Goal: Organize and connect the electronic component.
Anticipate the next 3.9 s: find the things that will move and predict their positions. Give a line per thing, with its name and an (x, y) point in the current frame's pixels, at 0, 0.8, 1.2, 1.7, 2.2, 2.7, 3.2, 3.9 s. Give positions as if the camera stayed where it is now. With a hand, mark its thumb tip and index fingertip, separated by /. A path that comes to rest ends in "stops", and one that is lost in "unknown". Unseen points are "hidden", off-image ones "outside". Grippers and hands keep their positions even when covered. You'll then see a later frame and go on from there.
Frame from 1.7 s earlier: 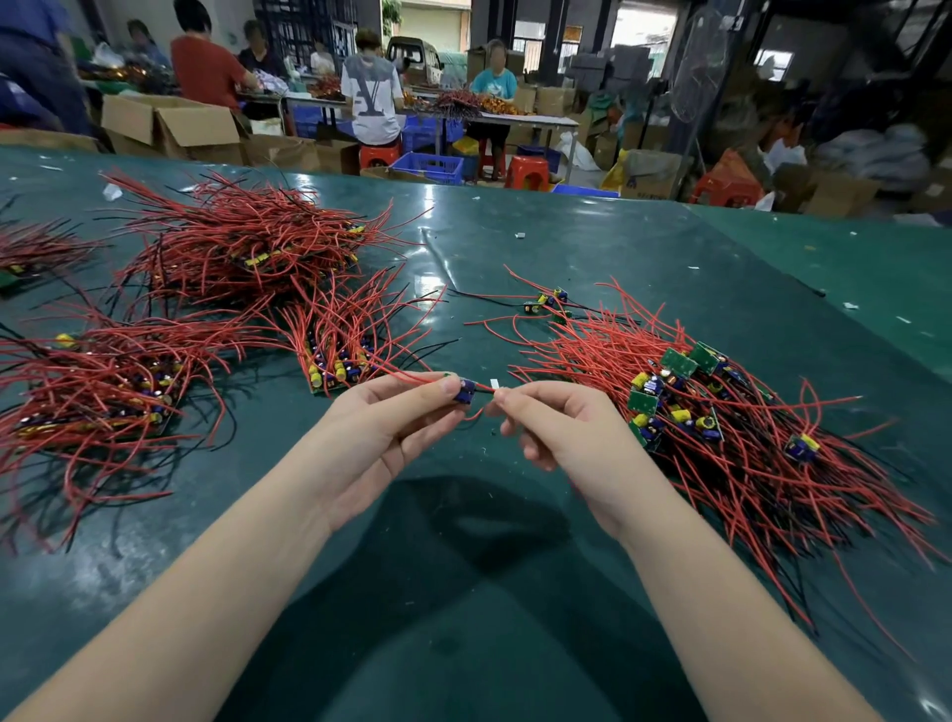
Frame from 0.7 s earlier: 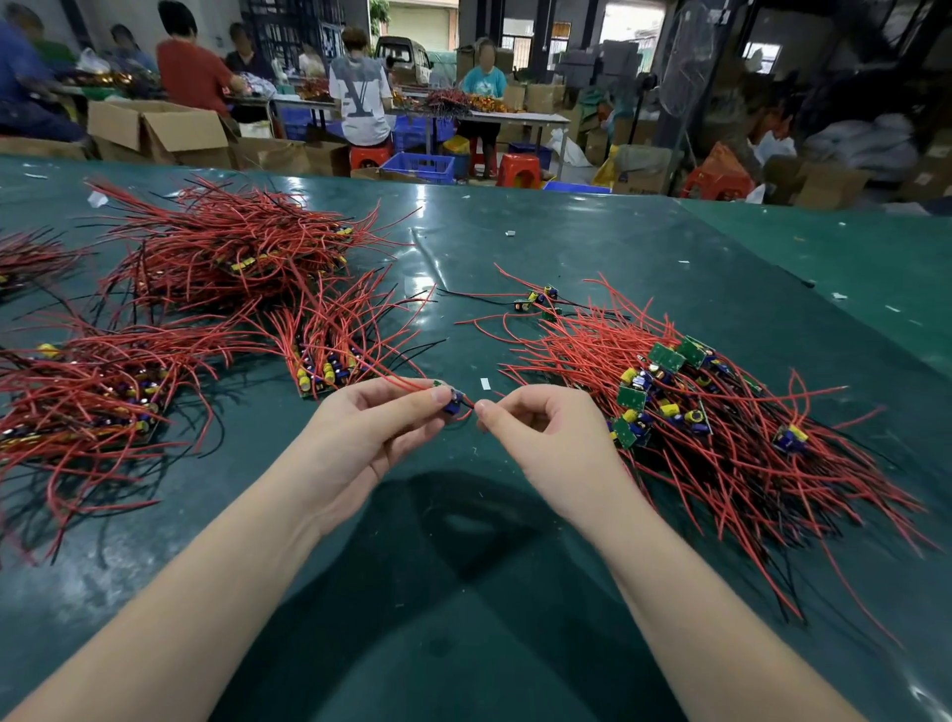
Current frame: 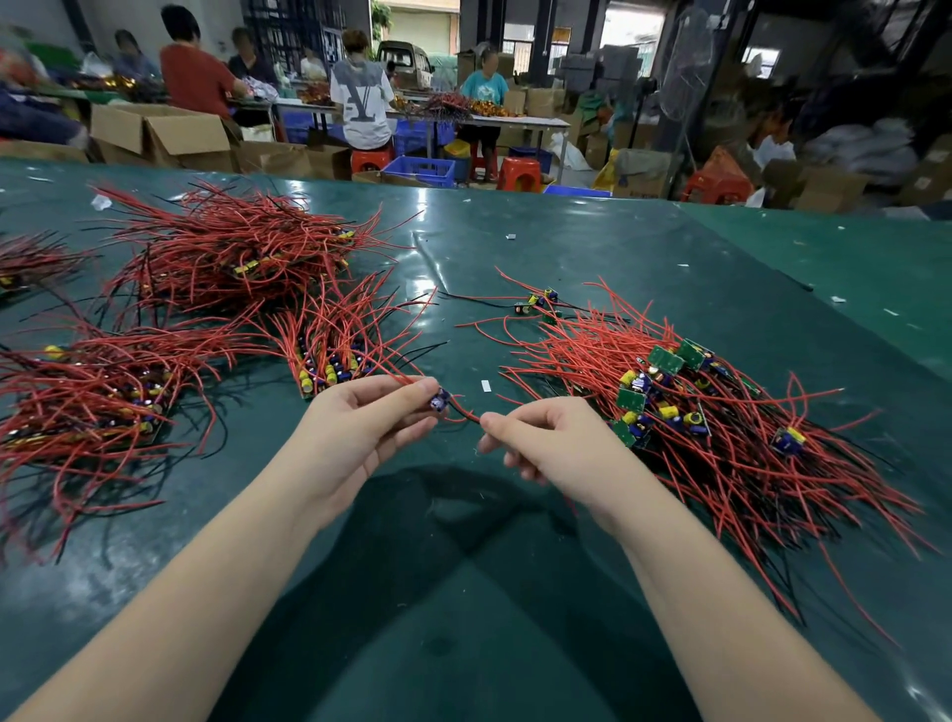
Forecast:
small circuit board with red and black wires: (439, 400) (427, 394) (411, 383) (385, 362) (400, 363) (390, 346) (376, 348) (377, 356)
left hand: (430, 385)/(438, 388) (420, 379)/(425, 384) (403, 365)/(413, 373) (375, 347)/(381, 352) (391, 350)/(404, 360) (374, 334)/(390, 341) (368, 330)/(378, 342) (370, 342)/(375, 357)
right hand: (479, 414)/(478, 449) (494, 411)/(497, 443) (498, 403)/(496, 436) (510, 384)/(505, 415) (548, 350)/(522, 375) (513, 383)/(508, 407) (544, 356)/(520, 380) (539, 368)/(552, 412)

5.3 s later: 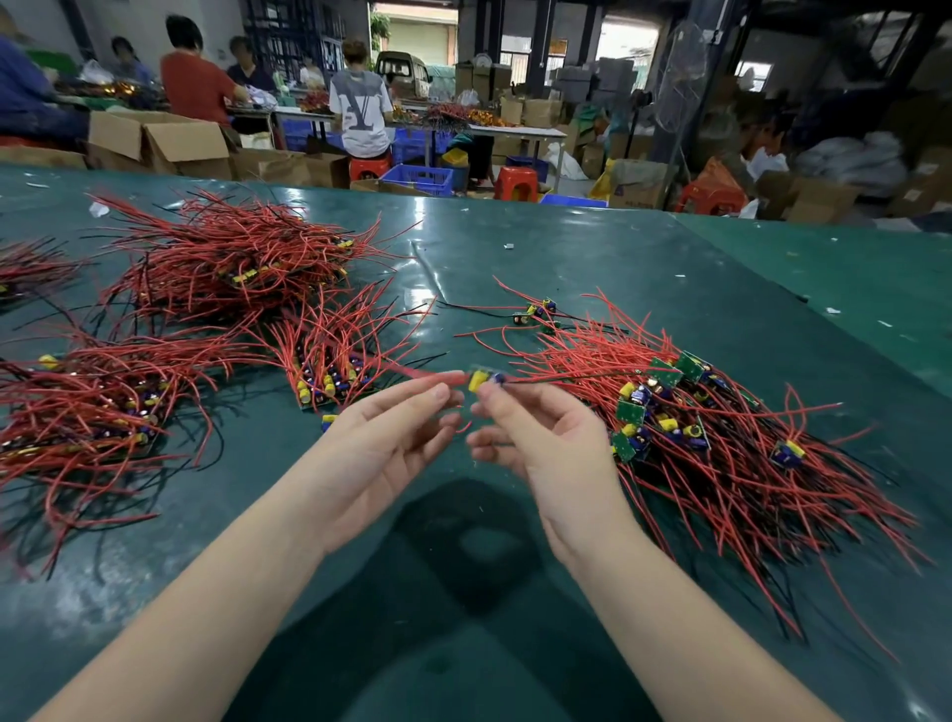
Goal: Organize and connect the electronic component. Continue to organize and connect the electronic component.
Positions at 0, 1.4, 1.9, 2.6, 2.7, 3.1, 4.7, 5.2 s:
small circuit board with red and black wires: hidden (334, 416) (365, 414) (475, 399) (471, 405) (470, 410) (465, 418) (464, 420)
small circuit board with red and black wires: (329, 423) (331, 424) (361, 422) (474, 409) (471, 417) (473, 424) (463, 433) (458, 434)
left hand: (442, 394)/(470, 381) (344, 419)/(355, 400) (411, 409)/(416, 404) (432, 402)/(438, 392) (431, 395)/(434, 394) (435, 423)/(461, 407) (465, 427)/(471, 425) (458, 423)/(473, 427)
right hand: (481, 390)/(481, 388) (606, 389)/(612, 369) (488, 424)/(471, 419) (493, 416)/(494, 387) (488, 424)/(483, 394) (499, 410)/(476, 398) (471, 434)/(464, 426) unknown

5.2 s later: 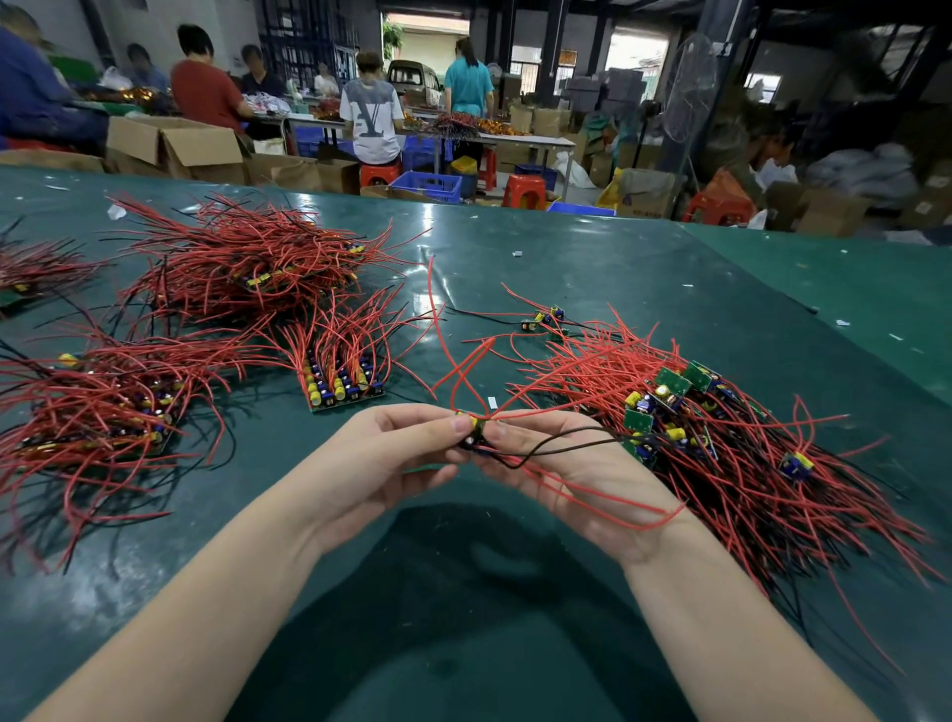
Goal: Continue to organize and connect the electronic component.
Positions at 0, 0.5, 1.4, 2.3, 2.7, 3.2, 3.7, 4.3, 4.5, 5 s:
small circuit board with red and black wires: (474, 426) (484, 439) (520, 391) (485, 417) (484, 409) (475, 414) (476, 413) (480, 409) (481, 407) (473, 405)
small circuit board with red and black wires: (470, 439) (465, 429) (335, 413) (335, 417) (335, 417) (335, 417) (335, 417) (335, 417) (335, 417) hidden
left hand: (469, 428)/(483, 433) (471, 422)/(480, 427) (345, 402)/(312, 367) (478, 424)/(482, 416) (465, 403)/(463, 400) (447, 404)/(459, 402) (453, 415)/(457, 398) (457, 415)/(464, 396) (455, 414)/(468, 395) (446, 407)/(465, 381)

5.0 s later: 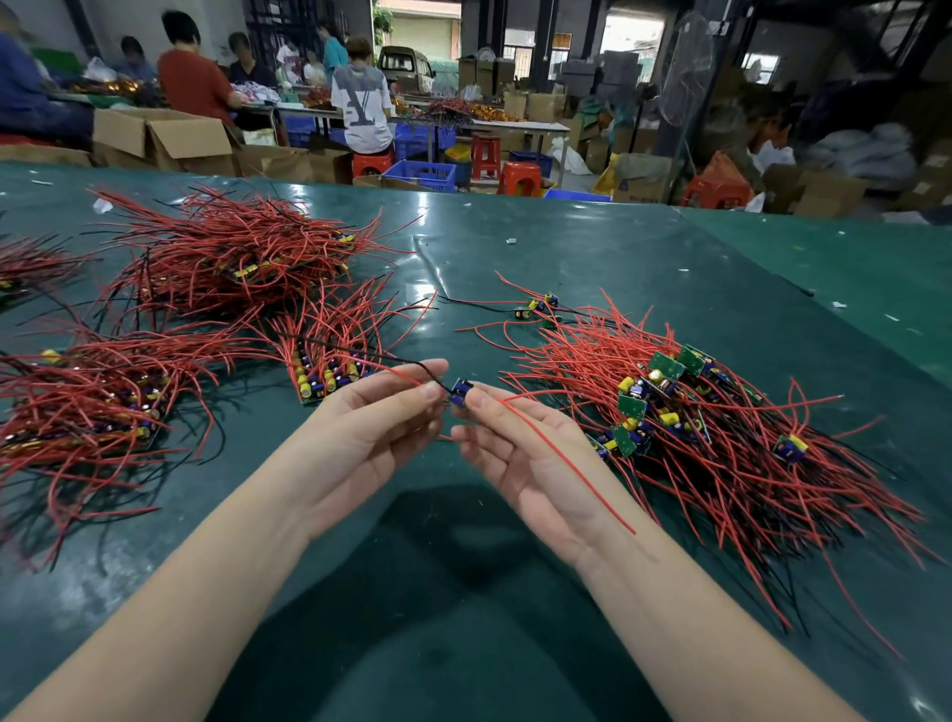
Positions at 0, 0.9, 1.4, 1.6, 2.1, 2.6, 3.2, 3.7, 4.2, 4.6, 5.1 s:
small circuit board with red and black wires: (461, 392) (479, 392) (481, 391) (478, 397) (473, 397) (471, 398) (486, 393) (488, 396) (495, 394) (501, 387) (481, 399)
left hand: (434, 395)/(453, 368) (427, 370)/(454, 381) (413, 359)/(441, 370) (406, 367)/(426, 367) (389, 360)/(406, 350) (374, 357)/(389, 345) (357, 344)/(406, 329) (350, 365)/(378, 357) (341, 322)/(366, 311) (348, 336)/(374, 332) (338, 342)/(357, 338)
right hand: (469, 400)/(455, 389) (479, 394)/(475, 392) (479, 392)/(473, 390) (473, 399)/(468, 400) (468, 400)/(463, 401) (468, 401)/(462, 398) (484, 395)/(477, 393) (487, 395)/(482, 395) (490, 393)/(492, 400) (496, 389)/(494, 393) (481, 402)/(476, 397)

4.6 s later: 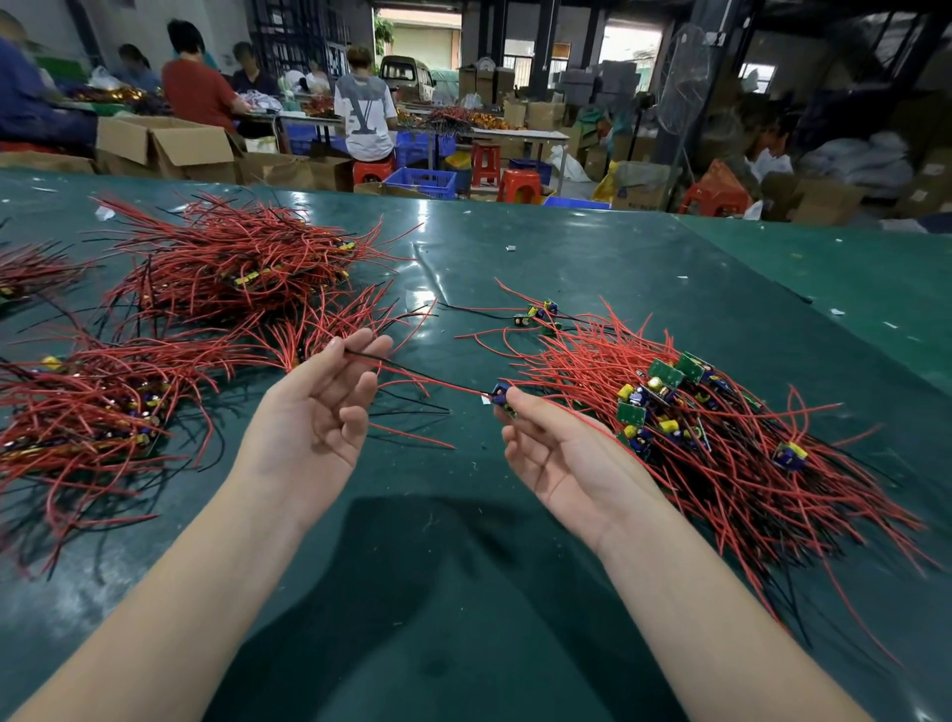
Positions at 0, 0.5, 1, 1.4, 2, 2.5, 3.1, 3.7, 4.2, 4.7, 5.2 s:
small circuit board with red and black wires: (501, 395) (481, 406) (495, 396) (503, 391) (501, 393) (504, 390) (461, 400) (462, 409) stops
left hand: (348, 343)/(374, 339) (338, 349)/(357, 345) (350, 346)/(365, 355) (355, 353)/(374, 357) (344, 359)/(372, 361) (353, 344)/(385, 354) (455, 411)/(469, 408) (448, 408)/(457, 399) (438, 400)/(458, 399) (446, 408)/(456, 395) (446, 405)/(453, 397)
right hand: (496, 397)/(494, 400) (481, 409)/(476, 404) (496, 399)/(494, 392) (504, 394)/(498, 393) (503, 398)/(498, 399) (502, 395)/(500, 392) (466, 406)/(463, 382) (472, 416)/(475, 405) (484, 409)/(492, 395) (478, 412)/(489, 399) (477, 417)/(492, 399)

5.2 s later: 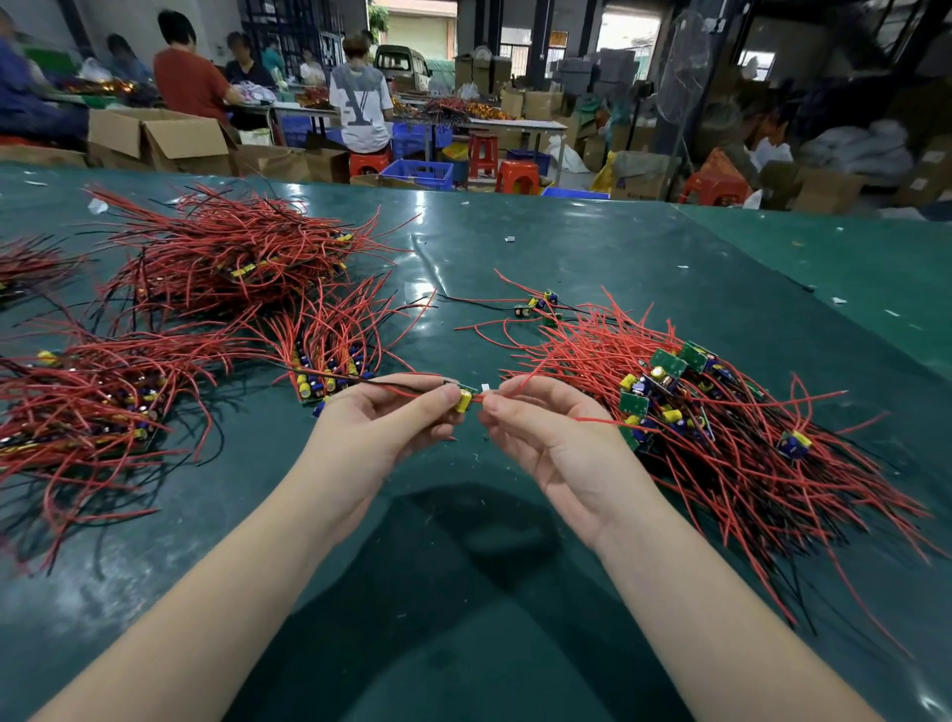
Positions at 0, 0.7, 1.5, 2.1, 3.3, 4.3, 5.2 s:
small circuit board with red and black wires: (461, 399) (445, 388) (430, 371) (419, 375) (440, 393) (456, 401) (445, 392)
left hand: (450, 396)/(455, 387) (431, 381)/(444, 379) (411, 364)/(419, 362) (405, 355)/(422, 366) (428, 374)/(442, 379) (445, 393)/(450, 385) (430, 374)/(449, 382)
right hand: (480, 408)/(495, 389) (513, 405)/(520, 390) (536, 374)/(544, 363) (543, 367)/(529, 369) (489, 404)/(480, 377) (472, 431)/(472, 399) (479, 403)/(484, 383)

